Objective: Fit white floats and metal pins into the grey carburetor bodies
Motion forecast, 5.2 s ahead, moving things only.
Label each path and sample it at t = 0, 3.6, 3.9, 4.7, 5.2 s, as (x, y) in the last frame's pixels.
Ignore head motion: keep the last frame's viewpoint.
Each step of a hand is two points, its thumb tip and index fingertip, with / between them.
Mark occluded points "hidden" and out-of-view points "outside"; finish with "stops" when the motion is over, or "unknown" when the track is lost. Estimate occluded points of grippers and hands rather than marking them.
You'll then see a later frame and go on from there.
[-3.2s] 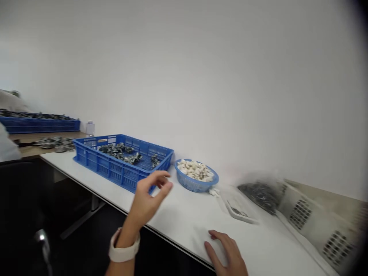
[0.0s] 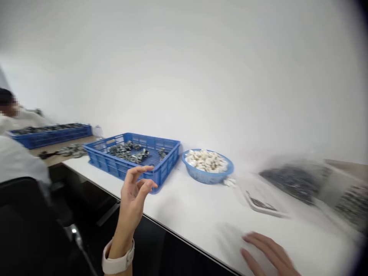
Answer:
grey carburetor body: hidden (243, 205) (239, 205) (234, 202) (231, 200)
left hand: (152, 178)/(149, 173) (245, 215)/(239, 200) (239, 212)/(232, 199) unknown

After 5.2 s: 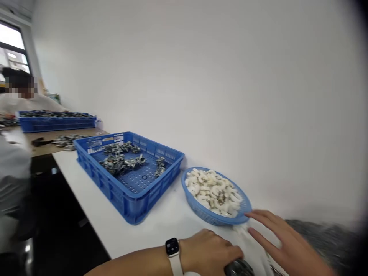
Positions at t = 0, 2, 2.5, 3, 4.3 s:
grey carburetor body: (239, 269) outside outside outside outside
left hand: outside/(236, 263) outside/(255, 272) outside/(247, 271) outside/(253, 273) outside/(253, 270)
right hand: (253, 227)/(244, 217) outside unknown

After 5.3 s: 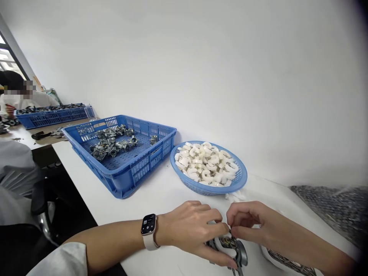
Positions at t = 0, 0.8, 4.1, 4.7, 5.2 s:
grey carburetor body: (230, 250) (230, 251) (225, 239) (230, 243) (230, 246)
white plastic float: (225, 245) (223, 245) (220, 236) (224, 239) (221, 239)
left hand: outside/(222, 231) (240, 270)/(223, 233) outside/(223, 230) (240, 272)/(225, 230) outside/(222, 228)

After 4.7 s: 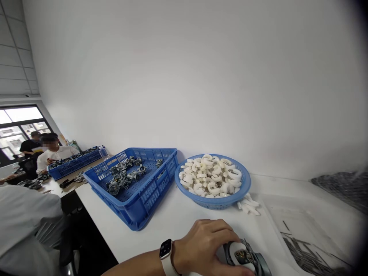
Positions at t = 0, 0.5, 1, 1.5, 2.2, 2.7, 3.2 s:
grey carburetor body: (247, 259) (247, 262) (246, 259) (248, 260) (249, 260) (250, 264) (251, 267)
left hand: outside/(241, 246) outside/(239, 244) outside/(231, 245) (247, 270)/(235, 246) (245, 270)/(251, 247) (241, 268)/(255, 249) (238, 267)/(255, 253)

